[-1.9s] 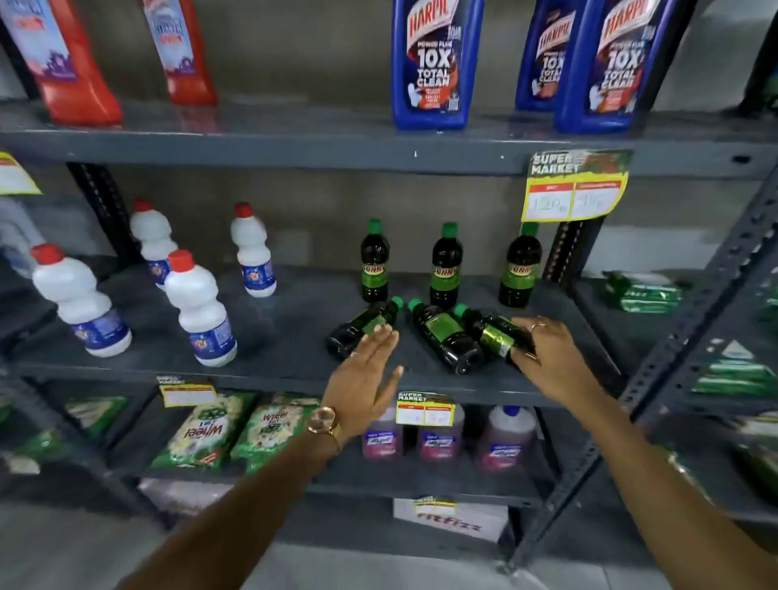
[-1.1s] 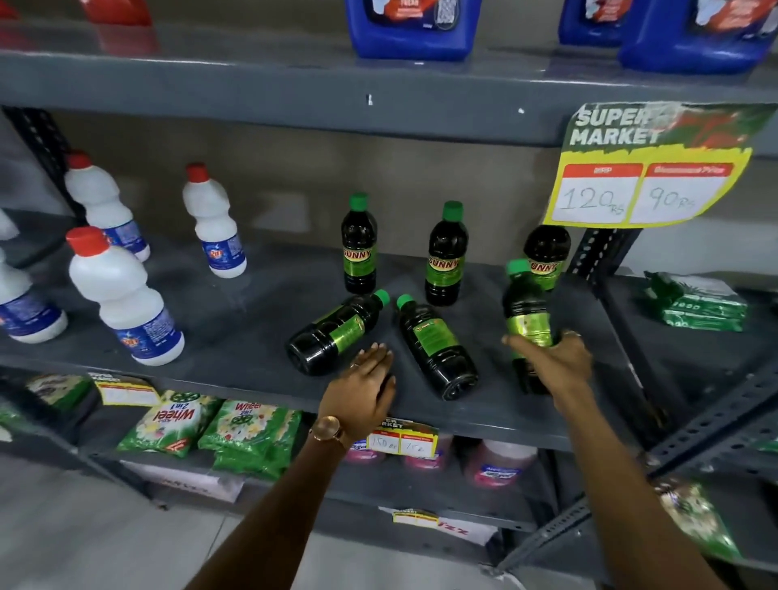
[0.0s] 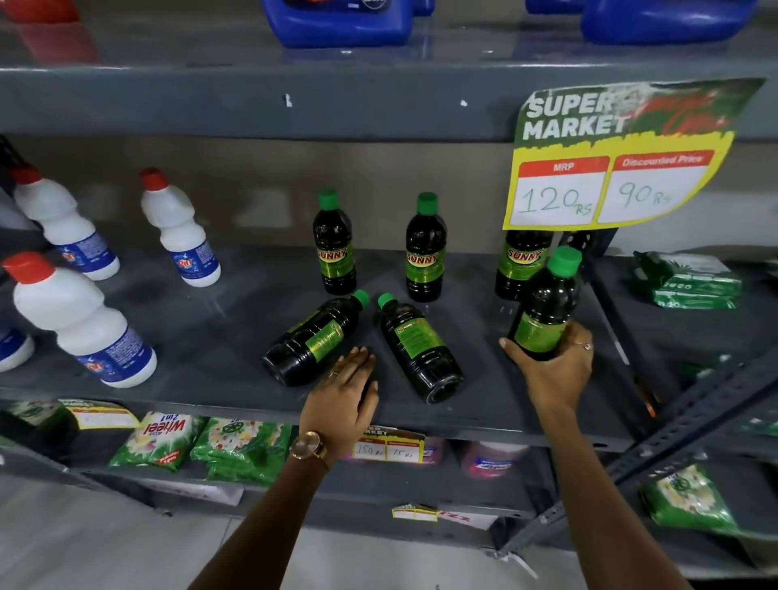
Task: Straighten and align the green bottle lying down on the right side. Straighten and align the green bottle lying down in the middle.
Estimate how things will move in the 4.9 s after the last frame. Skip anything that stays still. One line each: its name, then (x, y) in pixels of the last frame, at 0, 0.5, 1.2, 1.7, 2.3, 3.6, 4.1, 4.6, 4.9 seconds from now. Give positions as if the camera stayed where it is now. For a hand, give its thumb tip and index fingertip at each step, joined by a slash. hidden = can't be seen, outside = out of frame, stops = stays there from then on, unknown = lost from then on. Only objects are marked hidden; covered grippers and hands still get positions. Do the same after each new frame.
dark Sunny bottle with green cap: (545, 308) (544, 302) (546, 320) (564, 378) stops
dark Sunny bottle with green cap: (418, 348) (418, 348) (418, 348) (418, 348) (418, 348) (436, 309) (437, 315) (431, 311) (434, 349)
left hand: (375, 383)/(371, 358) (375, 384)/(371, 358) (375, 385)/(370, 361) (376, 386)/(371, 362) (375, 388)/(376, 363) (260, 342)/(267, 318) stops
right hand: (504, 342)/(554, 324) (494, 335)/(553, 326) (510, 366)/(542, 343) (515, 437)/(552, 403) (524, 434)/(592, 395) (392, 337)/(454, 306) (396, 358)/(444, 317) (392, 362)/(434, 331) (393, 407)/(433, 375)

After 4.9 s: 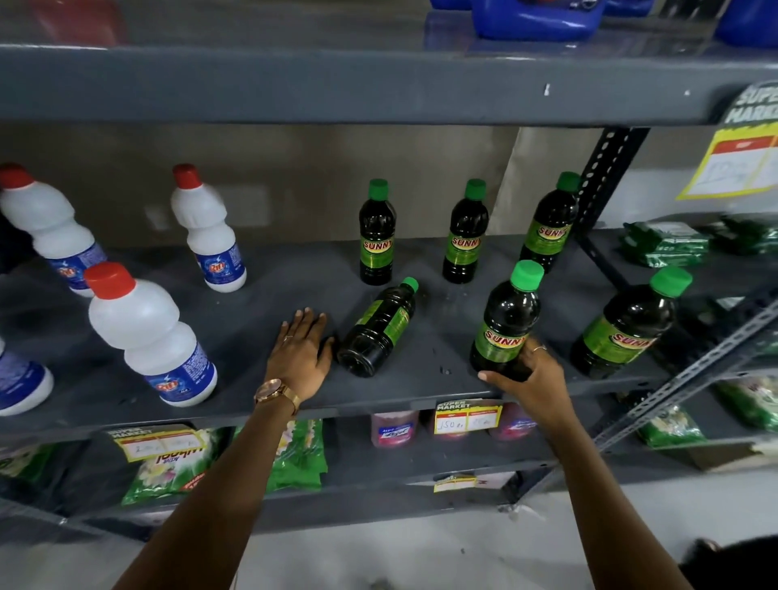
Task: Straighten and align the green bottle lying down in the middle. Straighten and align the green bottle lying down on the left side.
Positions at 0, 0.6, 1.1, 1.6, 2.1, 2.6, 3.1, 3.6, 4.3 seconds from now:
dark Sunny bottle with green cap: (378, 327) (378, 327) (378, 327) (377, 326) (398, 296) (396, 291) (393, 295) (394, 336) (391, 341)
right hand: (477, 379)/(500, 346) (487, 390)/(513, 353) (516, 402)/(520, 393) (355, 317)/(378, 340) (365, 329)/(405, 298) (354, 333)/(403, 299) (361, 342)/(398, 306) (377, 394)/(395, 356) (384, 403)/(398, 357)

